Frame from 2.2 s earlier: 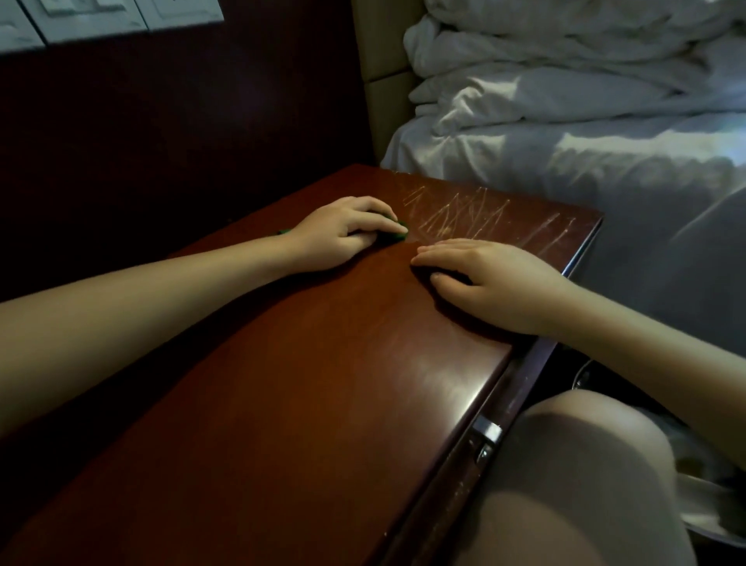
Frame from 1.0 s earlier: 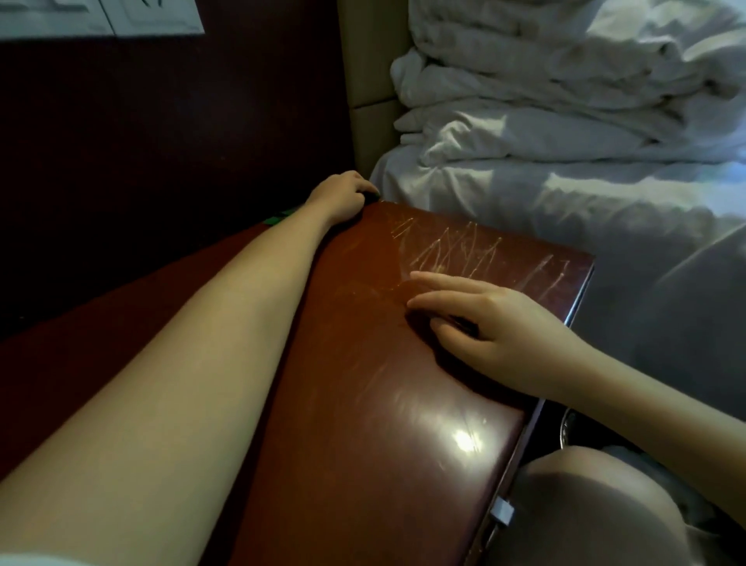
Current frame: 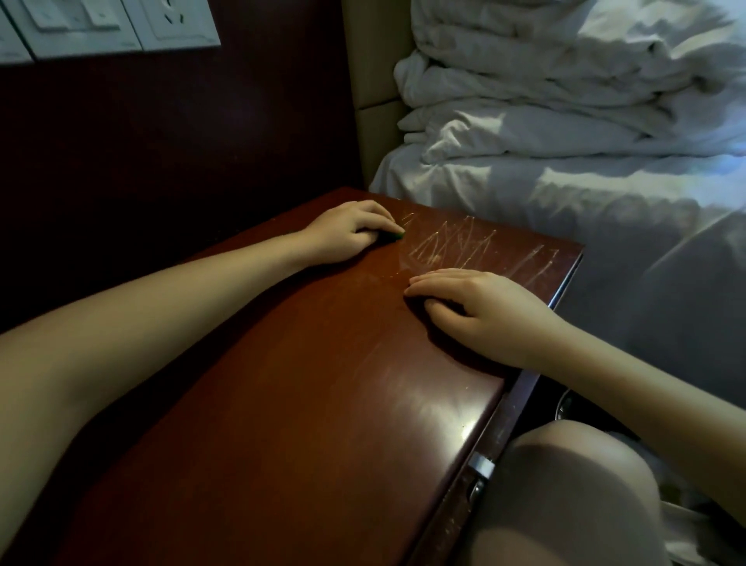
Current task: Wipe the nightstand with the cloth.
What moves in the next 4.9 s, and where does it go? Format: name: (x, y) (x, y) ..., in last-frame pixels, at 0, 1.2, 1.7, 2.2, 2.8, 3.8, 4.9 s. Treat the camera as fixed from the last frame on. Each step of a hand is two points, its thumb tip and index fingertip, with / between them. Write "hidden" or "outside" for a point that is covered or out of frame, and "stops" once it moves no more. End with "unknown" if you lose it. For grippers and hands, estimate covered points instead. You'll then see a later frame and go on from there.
green cloth: (389, 235) (390, 197) (395, 210) (394, 249) (387, 217) (401, 210) (378, 258)
left hand: (376, 232)/(401, 231) (378, 196)/(400, 195) (385, 207)/(405, 208) (381, 247)/(408, 246) (374, 215)/(396, 214) (390, 206)/(410, 207) (360, 255)/(388, 251)
right hand: (419, 297)/(392, 281) (420, 294)/(391, 277) (420, 295)/(393, 278) (420, 304)/(394, 287) (430, 307)/(404, 288) (433, 304)/(405, 283) (434, 301)/(405, 277)

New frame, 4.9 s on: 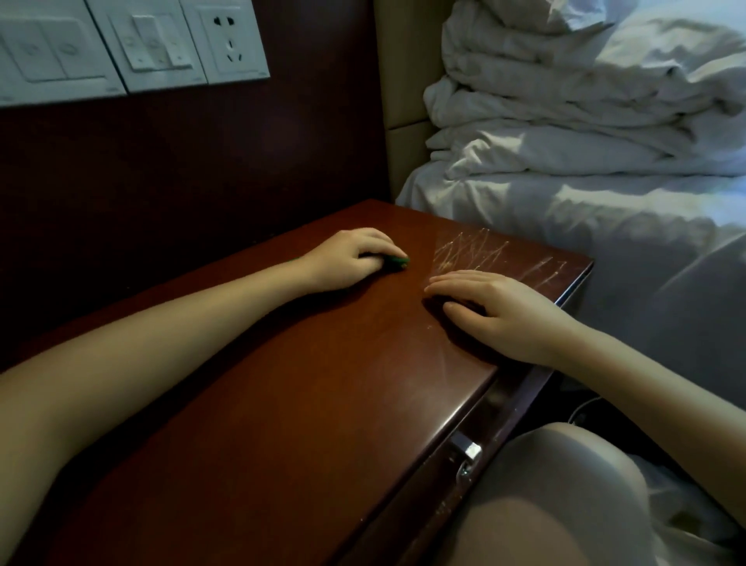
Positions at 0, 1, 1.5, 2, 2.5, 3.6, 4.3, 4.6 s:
green cloth: (394, 263) (366, 356) (395, 288) (412, 272) (376, 384) (429, 260) (425, 295) (411, 248)
left hand: (378, 259)/(404, 257) (477, 335)/(519, 326) (384, 281)/(409, 274) (405, 263)/(425, 255) (493, 356)/(536, 346) (418, 254)/(439, 249) (411, 290)/(439, 287) (401, 245)/(421, 244)
right hand: (439, 300)/(415, 278) (526, 330)/(495, 302) (531, 334)/(502, 296) (544, 350)/(507, 301) (554, 353)/(517, 300) (553, 332)/(522, 302) (541, 332)/(518, 299) (544, 329)/(520, 299)

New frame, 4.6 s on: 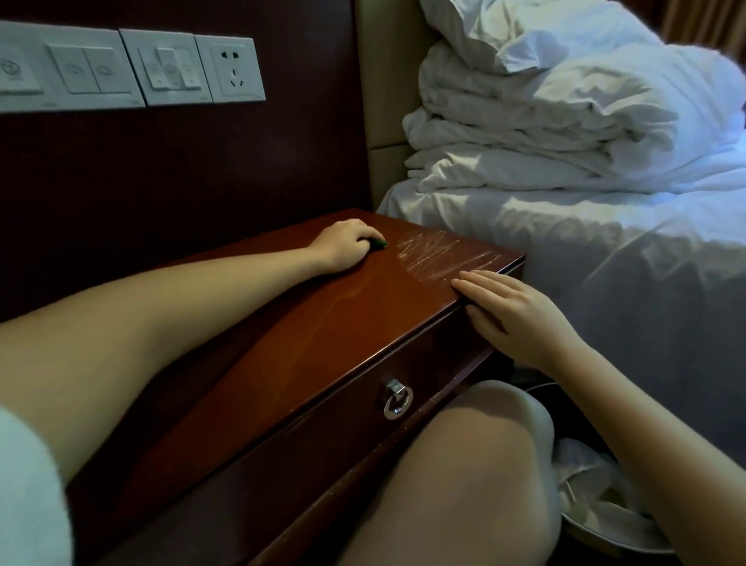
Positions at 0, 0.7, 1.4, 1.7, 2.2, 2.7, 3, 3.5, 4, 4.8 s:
green cloth: (375, 243) (390, 231) (400, 285) (397, 286) (390, 227) (398, 232) (400, 246) (397, 286) (400, 255) (406, 221)
left hand: (366, 240)/(385, 241) (380, 229)/(399, 231) (379, 284)/(406, 288) (378, 283)/(404, 288) (379, 228)/(398, 231) (388, 231)/(408, 232) (390, 241)/(410, 243) (384, 282)/(415, 281) (388, 254)/(412, 254) (397, 223)/(413, 225)
right hand: (467, 299)/(455, 280) (459, 313)/(452, 276) (461, 307)/(451, 279) (462, 296)/(449, 277) (442, 280)/(457, 250) (441, 281)/(452, 255) stops

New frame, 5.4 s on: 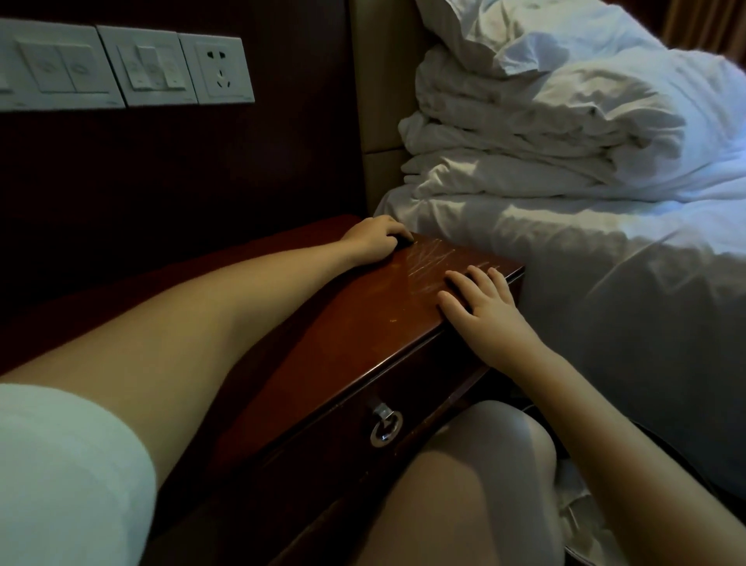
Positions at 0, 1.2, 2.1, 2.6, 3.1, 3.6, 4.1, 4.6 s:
green cloth: (403, 240) (396, 289) (387, 338) (380, 256) (405, 232) (409, 233) (406, 254) (406, 316)
left hand: (393, 238)/(413, 239) (385, 283)/(415, 286) (370, 328)/(410, 331) (369, 252)/(390, 253) (395, 233)/(412, 235) (398, 231)/(420, 230) (396, 248)/(417, 249) (392, 311)/(429, 313)
right hand: (437, 294)/(445, 264) (440, 294)/(444, 265) (438, 293)/(440, 273) (443, 292)/(445, 267) (454, 287)/(455, 259) stops

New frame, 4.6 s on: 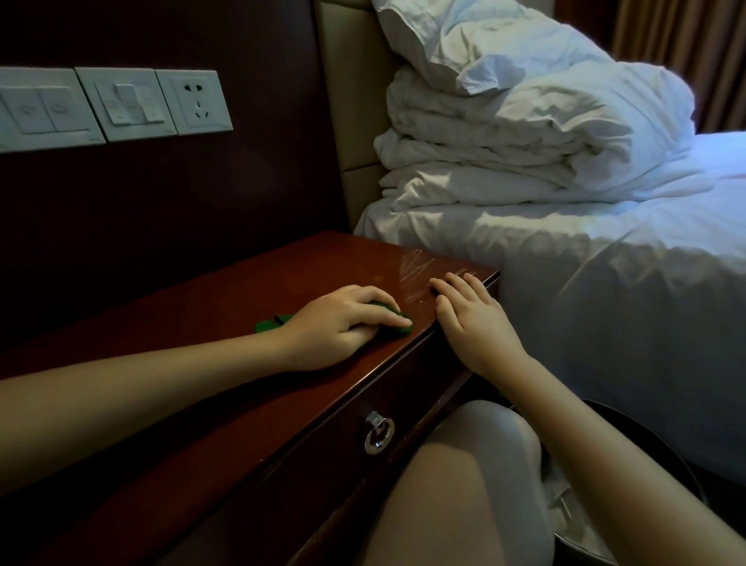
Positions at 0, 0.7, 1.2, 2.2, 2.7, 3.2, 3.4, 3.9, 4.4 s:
green cloth: (390, 327) (388, 272) (396, 243) (401, 289) (403, 329) (407, 271) (399, 248) (406, 248) (414, 275)
left hand: (377, 323)/(412, 322) (376, 267)/(398, 266) (386, 242)/(405, 240) (388, 283)/(415, 282) (390, 322)/(426, 319) (394, 268)/(416, 266) (388, 248)/(407, 246) (394, 246)/(416, 243) (400, 272)/(427, 271)
right hand: (436, 295)/(430, 273) (437, 295)/(431, 273) (437, 293)/(430, 273) (437, 295)/(430, 274) (438, 295)/(430, 274) (448, 290)/(454, 266) stops

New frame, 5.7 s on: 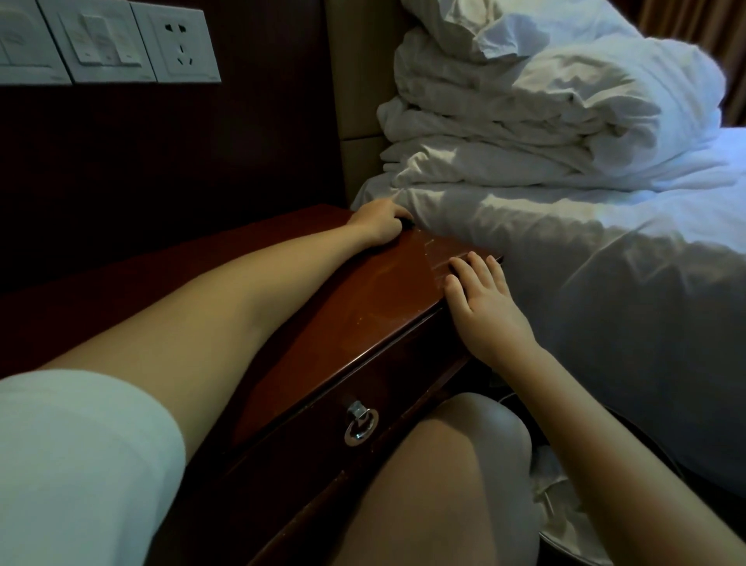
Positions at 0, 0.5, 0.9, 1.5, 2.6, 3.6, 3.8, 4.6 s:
green cloth: (407, 223) (419, 244) (410, 287) (413, 226) (429, 269) (349, 305) (461, 289) (438, 233)
left hand: (393, 222)/(416, 220) (406, 240)/(431, 241) (411, 283)/(443, 284) (402, 226)/(424, 225) (415, 265)/(442, 266) (443, 309)/(478, 308) (444, 280)/(473, 279) (427, 231)/(448, 232)
right hand: (448, 274)/(451, 251) (447, 276)/(455, 251) (453, 277)/(458, 251) (456, 278)/(458, 250) (456, 278)/(458, 252) (463, 281)/(467, 250) (473, 292)/(480, 250) (471, 301)/(478, 249)

